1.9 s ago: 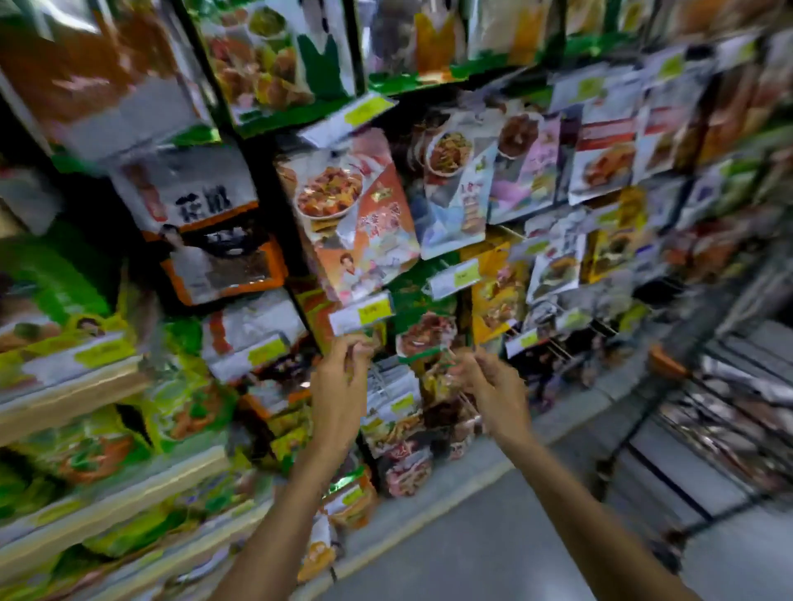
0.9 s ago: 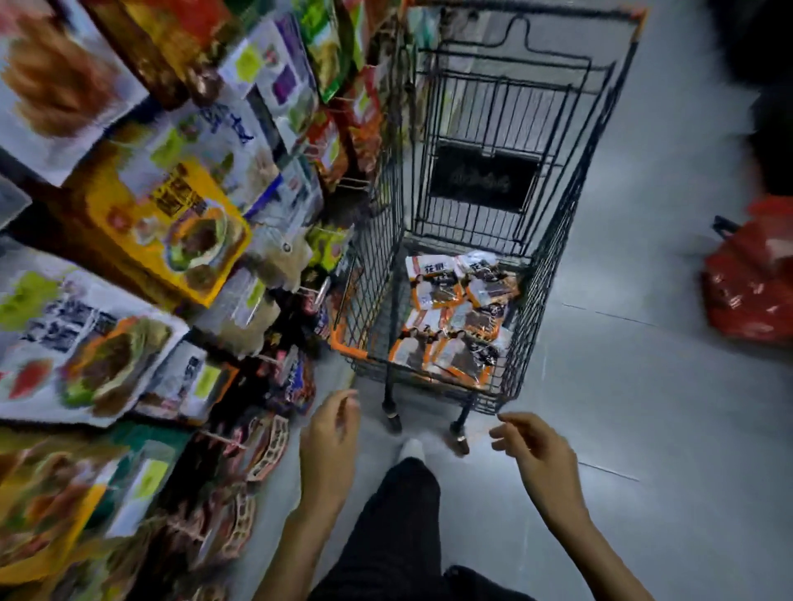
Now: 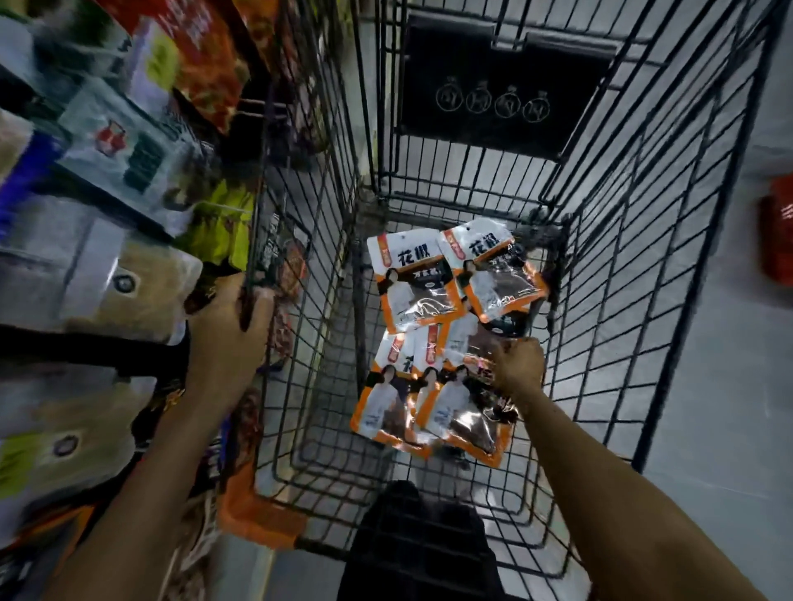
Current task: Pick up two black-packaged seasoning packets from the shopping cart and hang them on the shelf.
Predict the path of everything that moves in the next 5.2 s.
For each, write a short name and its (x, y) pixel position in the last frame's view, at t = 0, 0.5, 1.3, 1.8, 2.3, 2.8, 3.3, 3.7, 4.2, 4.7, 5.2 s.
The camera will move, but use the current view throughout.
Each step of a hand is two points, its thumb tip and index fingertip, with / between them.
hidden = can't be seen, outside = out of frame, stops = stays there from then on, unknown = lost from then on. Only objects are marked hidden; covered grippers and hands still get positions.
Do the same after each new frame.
black, white and orange seasoning packet: (486, 342) (496, 335) (508, 339) (511, 337) (513, 326) (555, 335) hidden hidden hidden hidden hidden
black, white and orange seasoning packet: (415, 278) (415, 278) (414, 277) (411, 276) (406, 278) (307, 287) hidden hidden hidden hidden hidden
left hand: (263, 286)/(261, 278) (265, 287)/(268, 280) (408, 282)/(390, 279) (420, 288)/(384, 286) (416, 288)/(397, 279) (306, 305)/(276, 297) unknown
right hand: (491, 340)/(505, 351) (487, 342)/(506, 344) (509, 350)/(522, 352) (507, 346)/(520, 349) (506, 340)/(514, 347) (559, 373)/(561, 356) unknown

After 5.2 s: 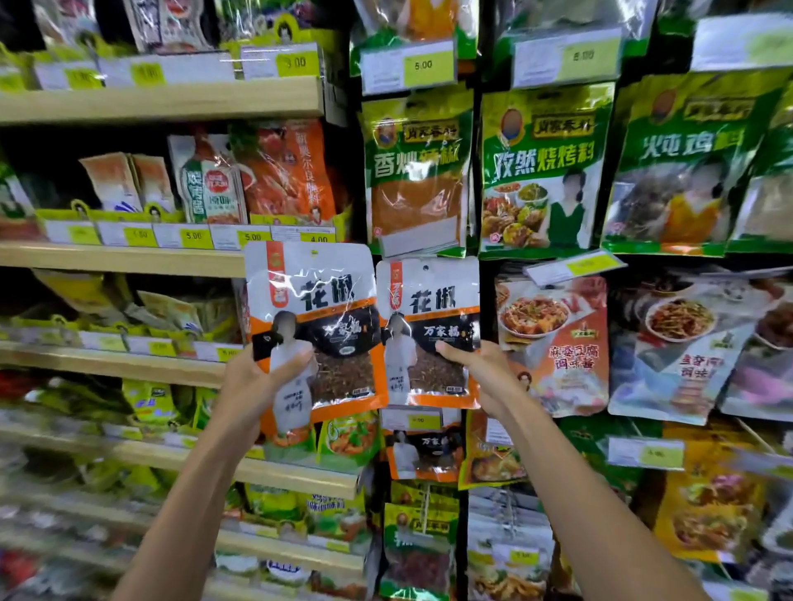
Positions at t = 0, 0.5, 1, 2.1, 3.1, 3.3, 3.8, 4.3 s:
black, white and orange seasoning packet: (429, 332) (433, 324) (442, 314) hidden hidden hidden hidden hidden
black, white and orange seasoning packet: (315, 335) (318, 325) (360, 351) (423, 334) (430, 312) (429, 310) (429, 310) hidden
left hand: (312, 349)/(304, 335) (309, 340)/(306, 323) (346, 370)/(347, 352) (319, 264)/(316, 254) (319, 268)/(317, 258) (321, 271)/(320, 254) (557, 460)/(565, 483) outside
right hand: (433, 345)/(448, 335) (432, 321)/(454, 328) (448, 344)/(442, 345) (443, 322)/(442, 321) (448, 310)/(466, 324) (455, 325)/(474, 321) (709, 565)/(683, 571) outside

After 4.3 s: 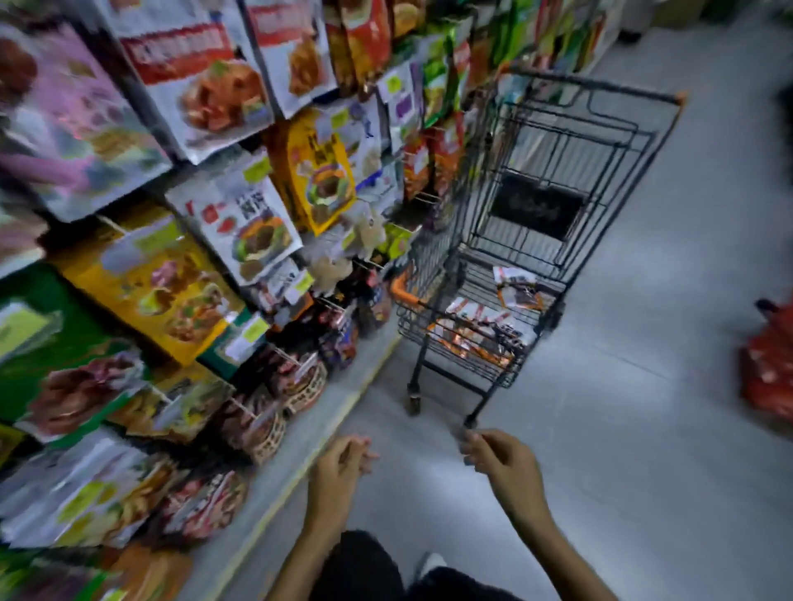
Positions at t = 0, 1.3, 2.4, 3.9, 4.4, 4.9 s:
black, white and orange seasoning packet: (498, 337) (505, 296) (516, 288) (507, 198) (451, 149) (231, 165)
black, white and orange seasoning packet: hidden (483, 304) (483, 304) (441, 238) (347, 172) outside
left hand: (355, 442)/(371, 447) (428, 237)/(417, 235) (470, 278)/(469, 280) (441, 236)/(432, 233) (332, 172)/(324, 182) outside
right hand: (470, 436)/(461, 444) (505, 322)/(503, 330) (507, 320)/(514, 322) (504, 228)/(507, 242) (449, 168)/(454, 181) (244, 178)/(260, 198)

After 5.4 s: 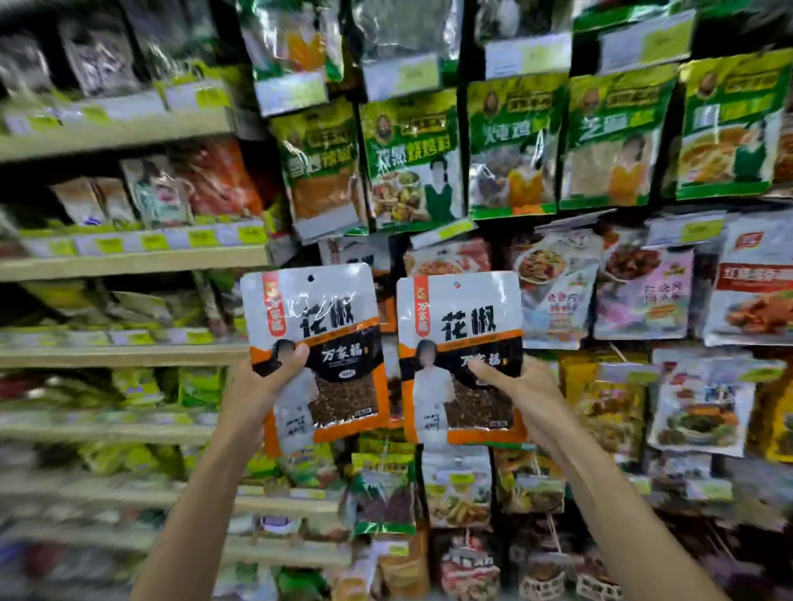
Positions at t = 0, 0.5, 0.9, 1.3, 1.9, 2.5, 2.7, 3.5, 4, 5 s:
black, white and orange seasoning packet: (461, 358) (349, 320) (348, 298) (356, 293) (315, 245) (315, 245) hidden hidden hidden hidden
black, white and orange seasoning packet: (316, 357) (227, 331) (249, 303) (253, 296) (280, 317) (323, 300) (328, 293) (345, 284) (329, 279) hidden
left hand: (307, 350)/(304, 336) (224, 321)/(223, 320) (245, 297)/(241, 294) (252, 294)/(249, 293) (289, 317)/(281, 332) (254, 254)/(252, 243) (255, 255)/(251, 243) (256, 256)/(252, 243) (284, 272)/(285, 255) outside
right hand: (471, 363)/(470, 366) (359, 319)/(364, 314) (351, 292)/(370, 286) (359, 287)/(387, 285) (318, 311)/(322, 315) (352, 298)/(357, 294) (356, 292)/(360, 289) (370, 280)/(383, 289) (387, 305)/(395, 298) outside

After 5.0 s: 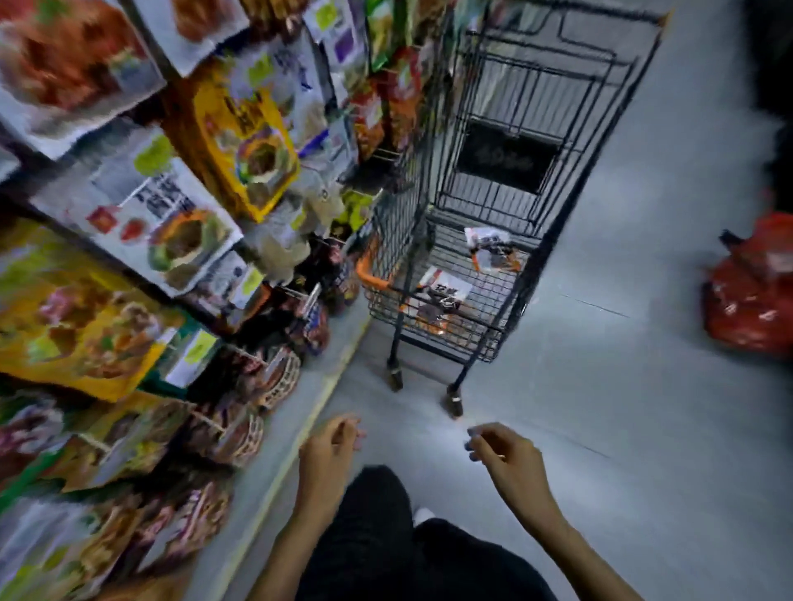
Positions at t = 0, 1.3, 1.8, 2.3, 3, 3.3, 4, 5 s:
black, white and orange seasoning packet: (436, 300) (433, 276) (432, 274) (429, 274) (479, 218) (543, 146) (542, 163) (527, 142)
black, white and orange seasoning packet: (493, 250) (493, 250) (493, 250) (493, 250) (493, 250) (493, 250) (491, 249) (437, 166)
left hand: (350, 424)/(365, 425) (387, 201)/(386, 203) (388, 200)/(388, 200) (387, 200)/(389, 200) (399, 184)/(399, 175) (459, 202)/(457, 204) (484, 248)/(466, 246) (434, 175)/(429, 164)
right hand: (476, 441)/(466, 439) (429, 299)/(432, 304) (446, 300)/(440, 303) (427, 295)/(445, 306) (484, 238)/(484, 242) (551, 166)/(550, 170) (547, 175)/(547, 177) (537, 163)/(535, 168)

